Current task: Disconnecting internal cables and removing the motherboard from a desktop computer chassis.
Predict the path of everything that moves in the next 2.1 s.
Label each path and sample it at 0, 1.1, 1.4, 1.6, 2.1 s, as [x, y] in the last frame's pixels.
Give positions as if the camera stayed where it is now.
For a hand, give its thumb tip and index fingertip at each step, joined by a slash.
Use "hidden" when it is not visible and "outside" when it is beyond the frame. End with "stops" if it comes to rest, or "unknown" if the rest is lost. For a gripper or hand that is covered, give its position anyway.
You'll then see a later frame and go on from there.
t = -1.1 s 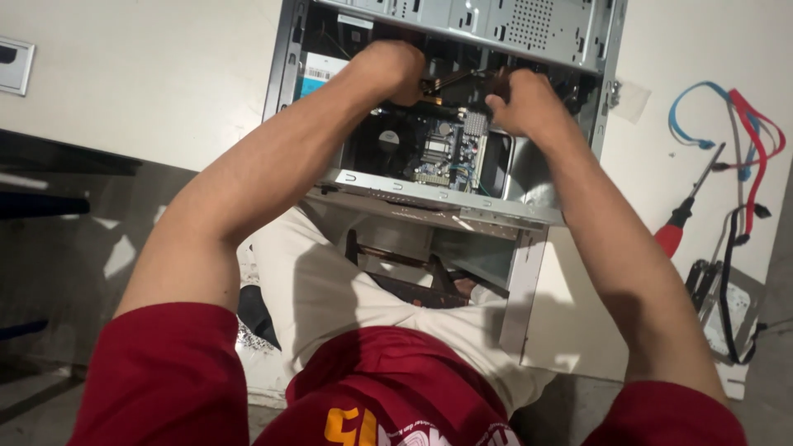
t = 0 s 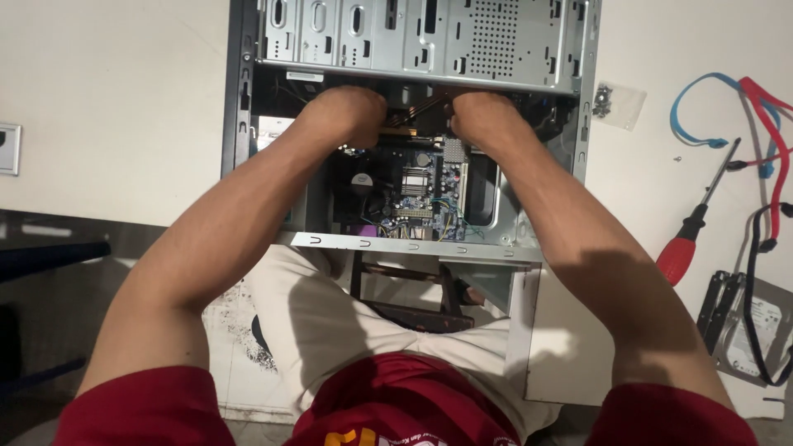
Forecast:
yellow and black power cable bundle: [421, 110] [431, 95] [427, 88] [418, 91] [418, 103]
left hand: [361, 134]/[360, 129] [385, 120]/[381, 120] [382, 125]/[383, 118] [382, 131]/[382, 125] [401, 129]/[385, 115]
right hand: [456, 121]/[465, 121] [478, 93]/[477, 86] [478, 83]/[478, 77] [446, 128]/[449, 120] [409, 157]/[420, 127]

